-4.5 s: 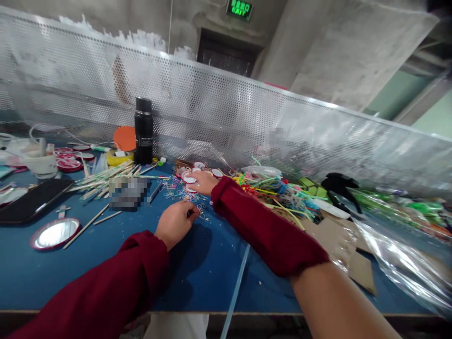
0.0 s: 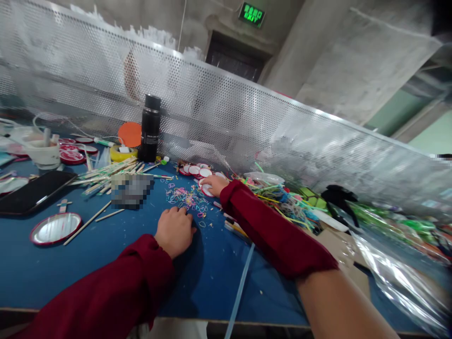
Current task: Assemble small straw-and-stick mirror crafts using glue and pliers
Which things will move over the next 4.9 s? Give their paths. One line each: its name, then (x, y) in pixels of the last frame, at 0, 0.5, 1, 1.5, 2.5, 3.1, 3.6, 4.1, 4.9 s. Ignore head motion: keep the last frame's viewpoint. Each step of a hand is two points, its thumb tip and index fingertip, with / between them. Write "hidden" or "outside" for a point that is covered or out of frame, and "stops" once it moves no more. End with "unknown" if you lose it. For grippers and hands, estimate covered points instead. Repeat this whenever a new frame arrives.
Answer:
thin wooden stick: (158, 176) (158, 176) (158, 176) (158, 176) (152, 175) (157, 156) (164, 167) stops
small round red-rimmed mirror: (208, 189) (206, 188) (204, 186) hidden hidden hidden hidden hidden (194, 183)
left hand: (194, 227)/(190, 223) (198, 202)/(196, 193) (199, 208)/(200, 205) (210, 218)/(215, 221) (208, 212)/(215, 211) (209, 213)/(215, 211) (212, 217)/(219, 216) (212, 216)/(217, 216) (214, 223)/(219, 224)
right hand: (208, 190)/(199, 185) (197, 198)/(193, 186) (204, 182)/(205, 184) (180, 186)/(174, 185) (161, 180)/(160, 177) (170, 164)/(169, 162) (167, 181)/(167, 181) (161, 187)/(159, 183) (194, 202)/(186, 194)

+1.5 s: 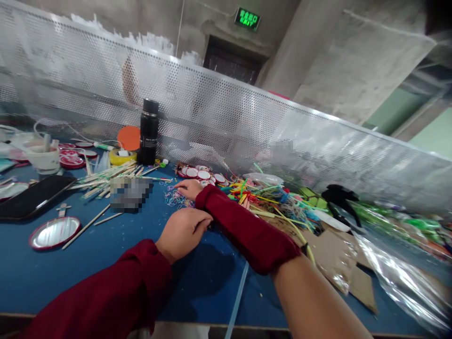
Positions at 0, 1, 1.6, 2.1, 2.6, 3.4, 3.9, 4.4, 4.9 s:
pile of small colorful rubber bands: (177, 198) (177, 198) (177, 198) (177, 198) (177, 198) (179, 201) (196, 209) stops
thin wooden stick: (158, 179) (151, 178) (156, 159) (164, 170) stops
left hand: (208, 220)/(214, 223) (205, 214)/(212, 212) (206, 215)/(213, 213) (210, 219)/(217, 218) (209, 218)/(215, 218) (212, 225)/(217, 226) (214, 243)/(210, 250) (212, 246)/(209, 254) (205, 227)/(204, 233)
right hand: (179, 189)/(174, 187) (161, 183)/(159, 180) (169, 166)/(168, 165) (166, 184)/(166, 183) (160, 189)/(158, 186) (193, 204)/(185, 196) (220, 209)/(217, 205) (221, 211)/(220, 210) (217, 213)/(213, 210)

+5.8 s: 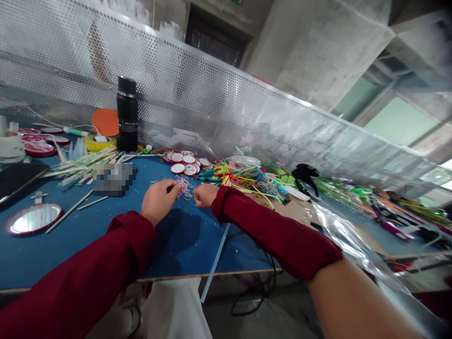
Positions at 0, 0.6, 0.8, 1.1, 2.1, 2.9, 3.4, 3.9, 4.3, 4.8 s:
pile of small colorful rubber bands: (182, 188) (182, 188) (182, 188) (182, 188) (182, 188) (182, 188) (177, 189) (171, 190) (175, 196) (181, 195)
left hand: (181, 184)/(179, 195) (185, 187)/(182, 198) (185, 187)/(181, 199) (186, 190)/(181, 201) (175, 175)/(176, 182) (161, 164)/(163, 168) (151, 159)/(154, 162) (144, 157)/(147, 160) (139, 154)/(143, 158) (146, 156)/(149, 160)
right hand: (200, 203)/(198, 202) (274, 288)/(267, 286) (229, 221)/(229, 223) (208, 187)/(210, 187) (203, 188)/(206, 186) (180, 183)/(181, 179) (182, 183)/(173, 178) (159, 179)/(154, 175) (164, 189)/(158, 188) (190, 195)/(179, 188)

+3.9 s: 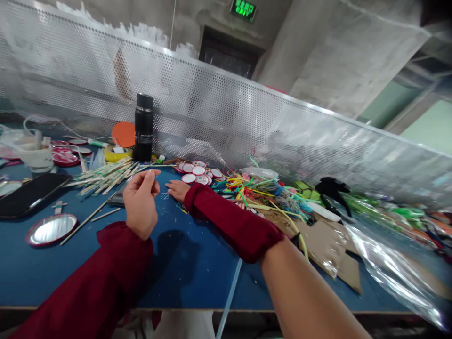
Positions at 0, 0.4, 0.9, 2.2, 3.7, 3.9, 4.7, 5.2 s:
pile of small colorful rubber bands: (181, 203) (185, 211) (191, 211) (186, 209) stops
right hand: (169, 191)/(164, 185) (174, 202)/(168, 200) (200, 209)/(189, 201) (202, 204)/(194, 199) (208, 188)/(213, 191) (218, 183)/(225, 187) (220, 245)/(218, 243) (188, 211)/(186, 210)

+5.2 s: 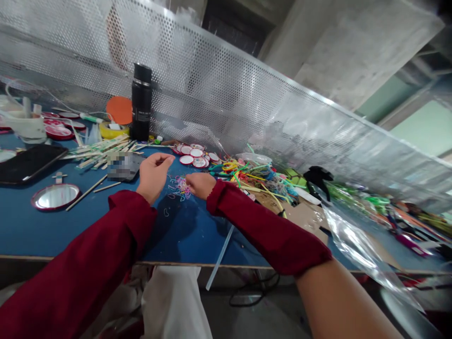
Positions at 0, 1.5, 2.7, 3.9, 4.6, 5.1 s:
pile of small colorful rubber bands: (181, 186) (181, 187) (189, 181) stops
left hand: (175, 158)/(175, 160) (181, 165)/(179, 167) (168, 155)/(171, 160) (200, 180)/(195, 183) (208, 186)/(201, 190) (207, 191)/(198, 195)
right hand: (187, 189)/(184, 188) (189, 192)/(185, 190) (187, 167)/(187, 170) (202, 169)/(206, 168) (204, 177)/(207, 180) (254, 204)/(253, 205)

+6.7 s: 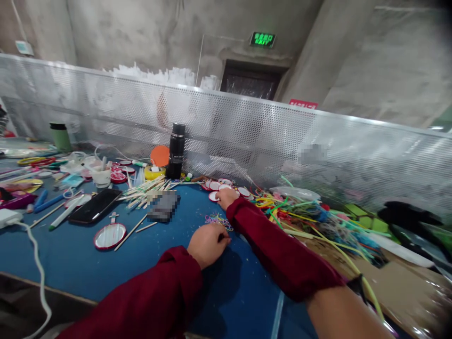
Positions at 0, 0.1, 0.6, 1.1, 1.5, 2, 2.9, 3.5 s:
small round red-rimmed mirror: (215, 196) (213, 196) (228, 198) (228, 198) (228, 198) (228, 198) hidden hidden
small round mirror with red patterned back: hidden hidden hidden hidden hidden (217, 176) (228, 216) (220, 211)
left hand: (227, 239)/(229, 242) (228, 239)/(230, 242) (230, 242)/(232, 246) (230, 243)/(232, 247) (228, 234)/(228, 242) (230, 232)/(231, 238) (226, 222)/(223, 219) (215, 211)/(212, 209)
right hand: (218, 200)/(217, 198) (217, 199)/(217, 199) (241, 191)/(241, 191) (228, 201)/(227, 200) (205, 189)/(208, 186) (219, 173)/(218, 175) (228, 222)/(228, 219) (223, 210)/(224, 208)

